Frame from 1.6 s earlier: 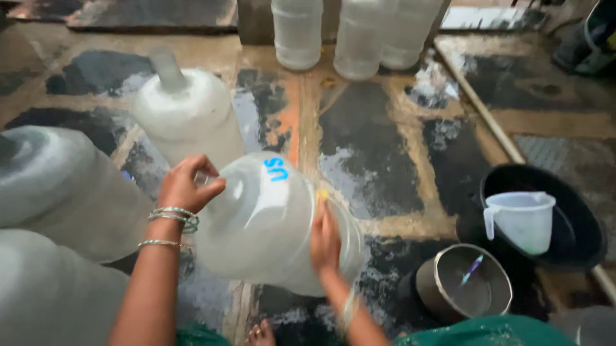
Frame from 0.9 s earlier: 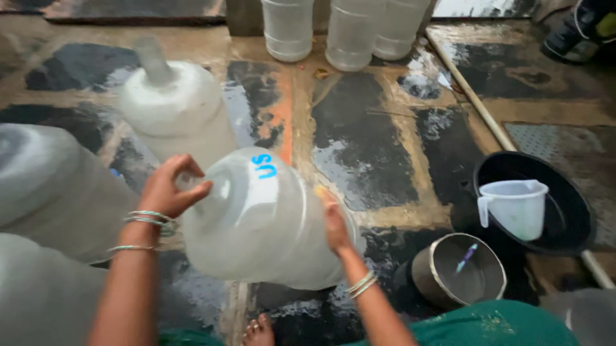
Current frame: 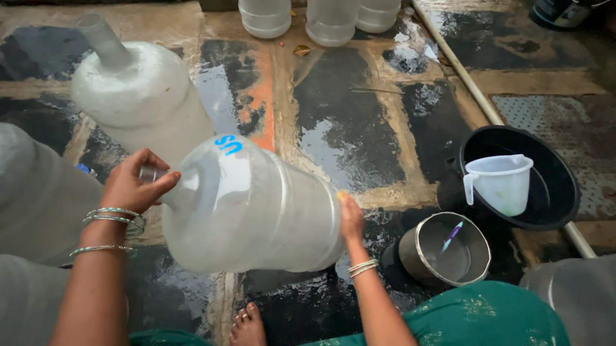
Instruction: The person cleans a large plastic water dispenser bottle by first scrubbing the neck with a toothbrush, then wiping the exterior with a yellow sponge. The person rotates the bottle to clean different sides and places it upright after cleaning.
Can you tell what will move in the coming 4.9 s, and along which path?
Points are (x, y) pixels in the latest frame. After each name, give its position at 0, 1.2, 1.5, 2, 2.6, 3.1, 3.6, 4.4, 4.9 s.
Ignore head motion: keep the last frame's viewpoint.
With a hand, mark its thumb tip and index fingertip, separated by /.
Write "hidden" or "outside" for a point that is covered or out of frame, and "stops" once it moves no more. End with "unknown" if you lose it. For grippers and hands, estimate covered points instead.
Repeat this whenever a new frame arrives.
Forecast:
yellow sponge: (342, 196) (348, 201) (271, 193) (276, 186) (280, 178) (351, 211) (346, 208) (340, 198) (308, 188)
left hand: (177, 176)/(163, 173) (166, 177)/(152, 174) (172, 172)/(157, 171) (169, 171)/(154, 171) (182, 173)/(153, 171) (165, 174)/(151, 174) (163, 172)/(152, 174) (169, 176)/(159, 176) (179, 172)/(167, 173)
right hand: (347, 195)/(342, 190) (351, 201)/(348, 197) (268, 245)/(270, 197) (371, 209)/(333, 217) (279, 224)/(278, 187) (336, 224)/(353, 211) (338, 210)/(350, 200) (341, 198)/(341, 199) (315, 194)/(314, 189)

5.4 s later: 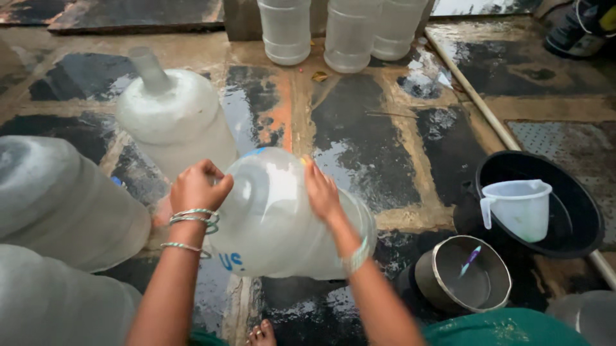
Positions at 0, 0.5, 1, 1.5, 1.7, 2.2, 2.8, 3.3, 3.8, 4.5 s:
yellow sponge: (306, 161) (302, 160) (282, 175) (305, 211) (331, 204) (317, 173) (325, 183) (345, 206) (309, 213) (366, 208)
left hand: (229, 179)/(218, 179) (239, 177)/(225, 166) (252, 172)/(233, 159) (258, 172)/(245, 167) (242, 169)/(230, 164) (221, 178)/(209, 174) (222, 178)/(208, 175) (215, 180)/(202, 176) (213, 181)/(199, 180) (205, 181)/(183, 182)
right hand: (309, 171)/(307, 157) (309, 163)/(306, 149) (252, 206)/(277, 166) (291, 238)/(308, 198) (324, 222)/(336, 194) (331, 168)/(321, 165) (321, 194)/(329, 179) (339, 215)/(352, 195) (297, 254)/(317, 213) (367, 207)/(361, 207)

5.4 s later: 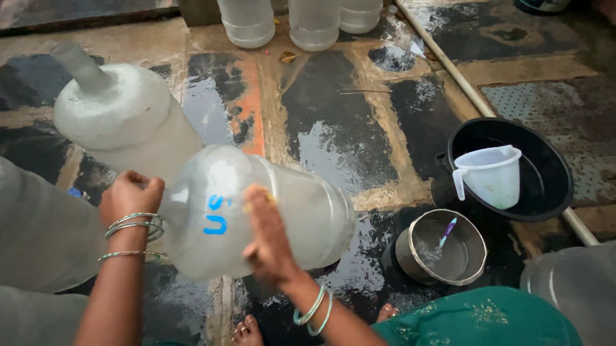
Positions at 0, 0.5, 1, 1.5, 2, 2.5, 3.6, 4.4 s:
large plastic water bottle with blue US lettering: (255, 213) (254, 210) (240, 218) (240, 220) (245, 213) (252, 213) (257, 204) (256, 205)
yellow sponge: (262, 198) (302, 187) (253, 145) (250, 155) (255, 205) (201, 238) (302, 190) (283, 201)
left hand: (155, 184)/(143, 184) (180, 181)/(154, 178) (173, 180)/(158, 177) (190, 179)/(175, 173) (197, 175)/(180, 165) (188, 161)/(180, 161) (173, 164)/(168, 165) (166, 177)/(158, 179)
right hand: (254, 244)/(263, 199) (302, 200)/(308, 180) (267, 120)/(247, 141) (263, 150)/(254, 158) (226, 261)/(247, 205) (163, 311)/(180, 239) (291, 218)/(304, 183) (272, 239)/(286, 202)

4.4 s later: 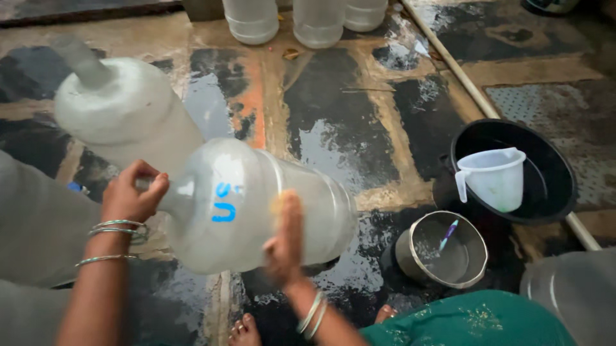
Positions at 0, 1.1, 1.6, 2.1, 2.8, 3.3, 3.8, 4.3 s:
large plastic water bottle with blue US lettering: (256, 208) (255, 213) (255, 213) (251, 214) (261, 214) (261, 221) (255, 241) (251, 232)
yellow sponge: (283, 204) (277, 201) (310, 206) (354, 210) (300, 187) (333, 195) (279, 168) (277, 169)
left hand: (166, 179)/(157, 181) (153, 181)/(144, 183) (156, 181)/(142, 181) (155, 183)/(138, 181) (168, 186)/(145, 186) (167, 189)/(154, 189) (190, 193)/(182, 190) (191, 183)/(182, 180)
right hand: (272, 242)/(286, 204) (272, 238)/(279, 199) (299, 221)/(313, 198) (357, 213)/(351, 209) (297, 204)/(299, 178) (324, 202)/(331, 185) (297, 153)/(272, 159) (289, 171)/(280, 159)

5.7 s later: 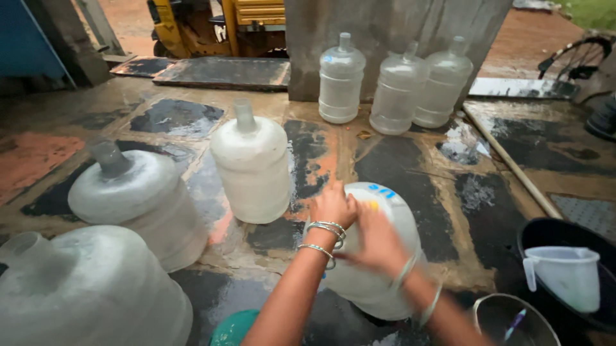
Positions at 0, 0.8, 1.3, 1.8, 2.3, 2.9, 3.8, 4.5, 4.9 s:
large plastic water bottle with blue US lettering: (371, 248) (366, 249) (362, 245) (364, 249) (362, 244) (362, 242) (351, 248) stops
yellow sponge: (372, 206) (382, 265) (417, 253) (404, 233) (426, 263) (411, 247) (398, 243) (411, 258) (429, 277)
left hand: (349, 196)/(339, 190) (329, 197)/(321, 191) (323, 211)/(309, 203) (321, 210)/(308, 206) (322, 209)/(312, 204) (319, 208)/(312, 203) (296, 208)/(284, 208) stops
right hand: (338, 256)/(352, 202) (356, 306)/(385, 263) (424, 257)/(416, 245) (404, 247)/(401, 223) (434, 263)/(434, 257) (428, 246)/(408, 247) (397, 251)/(395, 237) (396, 267)/(411, 254) (416, 279)/(433, 273)

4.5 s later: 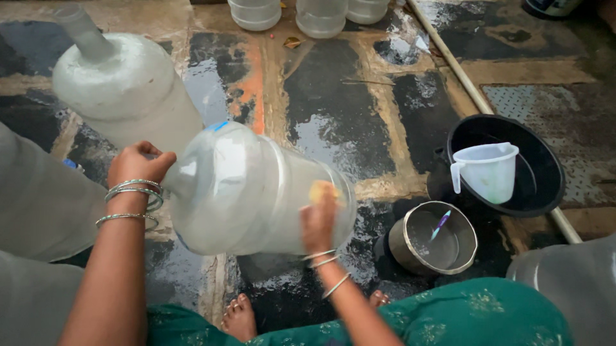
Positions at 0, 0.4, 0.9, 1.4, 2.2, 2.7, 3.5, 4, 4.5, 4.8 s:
large plastic water bottle with blue US lettering: (256, 192) (255, 190) (258, 196) (255, 195) (248, 205) (256, 201) (242, 199) (250, 209) (264, 211) (269, 202)
yellow sponge: (322, 192) (347, 204) (361, 202) (278, 185) (286, 153) (252, 223) (270, 135) (245, 183) (219, 206) (212, 208)
left hand: (170, 159)/(159, 161) (168, 159)/(155, 160) (183, 162)/(149, 157) (177, 158)/(160, 150) (197, 158)/(184, 154) (197, 146)/(188, 144) (207, 146)/(197, 142) (209, 140)/(209, 140) (210, 136)/(210, 135) (201, 134)/(200, 135)
right hand: (303, 207)/(324, 186) (333, 210)/(352, 199) (371, 196)/(363, 193) (259, 229)/(277, 182) (305, 149)/(285, 146) (235, 257)/(244, 214) (254, 157)/(267, 132) (225, 240)/(237, 182) (177, 275)/(206, 210) (174, 290)/(190, 222)

